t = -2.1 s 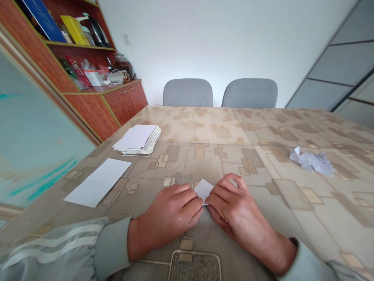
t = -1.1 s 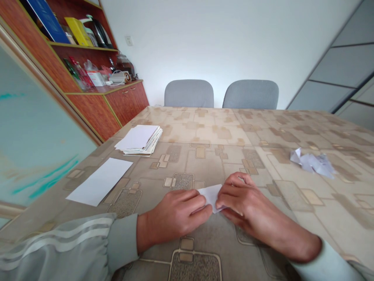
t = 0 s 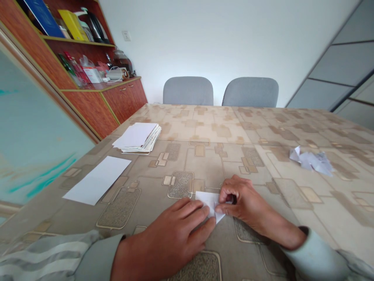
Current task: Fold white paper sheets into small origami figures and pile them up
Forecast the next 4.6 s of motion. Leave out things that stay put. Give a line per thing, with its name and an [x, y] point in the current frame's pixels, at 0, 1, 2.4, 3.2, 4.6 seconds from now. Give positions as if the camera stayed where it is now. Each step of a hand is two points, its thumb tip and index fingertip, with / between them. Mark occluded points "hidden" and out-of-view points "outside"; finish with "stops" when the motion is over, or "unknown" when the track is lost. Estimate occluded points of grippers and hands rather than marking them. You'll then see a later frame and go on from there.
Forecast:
left hand: [208, 239]/[216, 224] [213, 259]/[218, 227] [213, 257]/[222, 227] [216, 274]/[224, 228] [216, 274]/[223, 228]
right hand: [216, 208]/[222, 207] [225, 206]/[225, 203] [229, 201]/[236, 197] [222, 205]/[220, 197] [218, 206]/[226, 210]

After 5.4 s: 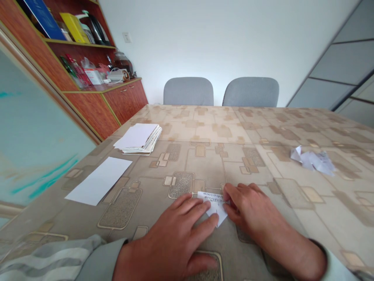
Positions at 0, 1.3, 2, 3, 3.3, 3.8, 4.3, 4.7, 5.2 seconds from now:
small white folded origami paper: [214, 205] [211, 194] [212, 198] [213, 200] [212, 200] [210, 197] [213, 197] [215, 204] [214, 195]
left hand: [218, 261]/[218, 220] [210, 207]/[205, 210] [208, 204]/[200, 209] [202, 202]/[197, 206] [201, 202]/[197, 204] [207, 204]/[200, 208] [214, 201]/[207, 202] [213, 196]/[210, 200] [202, 187]/[204, 194]
right hand: [229, 201]/[229, 203] [216, 202]/[222, 210] [214, 204]/[224, 209] [226, 202]/[231, 207] [228, 202]/[231, 204] [215, 205]/[219, 209] [215, 198]/[219, 205] [217, 199]/[226, 207] [234, 183]/[239, 197]

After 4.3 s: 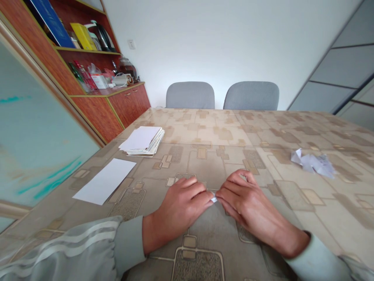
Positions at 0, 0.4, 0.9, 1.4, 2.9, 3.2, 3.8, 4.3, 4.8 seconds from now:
small white folded origami paper: [214, 198] [216, 205] [215, 196] [215, 203] [219, 217] [219, 215] [219, 214] [218, 196] [218, 185]
left hand: [215, 202]/[208, 202] [214, 197]/[211, 201] [204, 188]/[206, 195] [211, 195]/[211, 207] [220, 208]/[215, 214] [218, 207]/[216, 210] [217, 206]/[216, 213] [211, 197]/[211, 203] [213, 194]/[217, 200]
right hand: [216, 199]/[220, 206] [218, 199]/[227, 207] [234, 184]/[239, 198] [223, 195]/[224, 202] [220, 199]/[223, 207] [221, 198]/[224, 206] [221, 198]/[224, 206] [228, 187]/[232, 186] [216, 194]/[220, 198]

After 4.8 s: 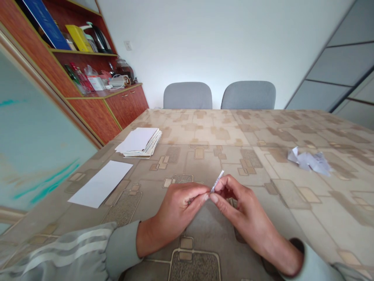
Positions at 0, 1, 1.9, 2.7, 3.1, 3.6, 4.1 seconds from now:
small white folded origami paper: [215, 185] [212, 200] [213, 190] [213, 191] [210, 189] [213, 193] [213, 190]
left hand: [210, 194]/[214, 200] [210, 197]/[214, 205] [209, 199]/[216, 168] [207, 193]/[216, 171] [201, 190]/[207, 189] [214, 201]/[221, 173] [216, 181]/[212, 187]
right hand: [212, 194]/[216, 198] [212, 194]/[217, 195] [220, 195]/[217, 194] [223, 195]/[221, 197] [223, 193]/[219, 186] [223, 184]/[225, 179] [222, 185]/[219, 185]

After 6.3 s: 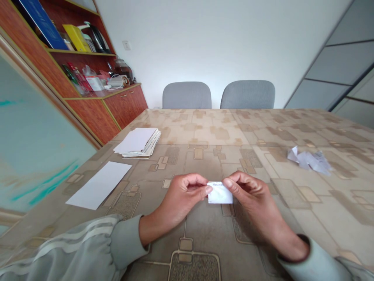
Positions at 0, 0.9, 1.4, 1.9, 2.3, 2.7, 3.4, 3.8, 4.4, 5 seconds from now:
small white folded origami paper: [220, 193] [217, 197] [215, 198] [212, 201] [214, 184] [218, 199] [223, 203] [210, 193] [216, 192] [216, 203]
left hand: [214, 189]/[210, 191] [215, 193]/[214, 192] [214, 188]/[213, 190] [213, 188]/[211, 198] [210, 182]/[207, 188] [215, 189]/[213, 194] [215, 194]/[215, 197] [208, 180]/[207, 178] [213, 195]/[215, 189] [210, 202]/[206, 207]
right hand: [223, 182]/[227, 193] [217, 189]/[219, 197] [218, 191]/[224, 199] [221, 193]/[224, 201] [223, 186]/[224, 186] [220, 189]/[222, 197] [221, 186]/[225, 197] [222, 184]/[223, 192] [222, 195]/[220, 200] [221, 209]/[219, 211]

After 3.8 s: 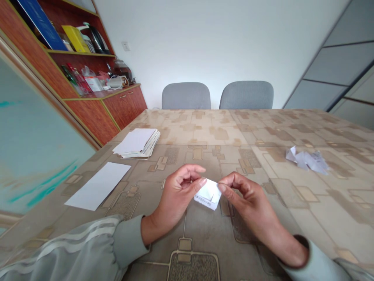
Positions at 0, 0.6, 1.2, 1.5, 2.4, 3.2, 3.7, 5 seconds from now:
small white folded origami paper: [209, 194] [215, 193] [215, 203] [214, 201] [213, 196] [214, 198] [215, 196] [209, 196]
left hand: [207, 181]/[206, 178] [212, 195]/[214, 189] [209, 203]/[206, 207] [209, 200]/[206, 205] [212, 205]/[207, 206] [211, 205]/[208, 206] [206, 196]/[208, 202] [201, 189]/[205, 192]
right hand: [221, 184]/[222, 192] [221, 195]/[219, 200] [220, 209]/[218, 211] [217, 209]/[215, 208] [218, 201]/[217, 207] [221, 205]/[217, 209] [223, 198]/[218, 201] [219, 198]/[215, 200]

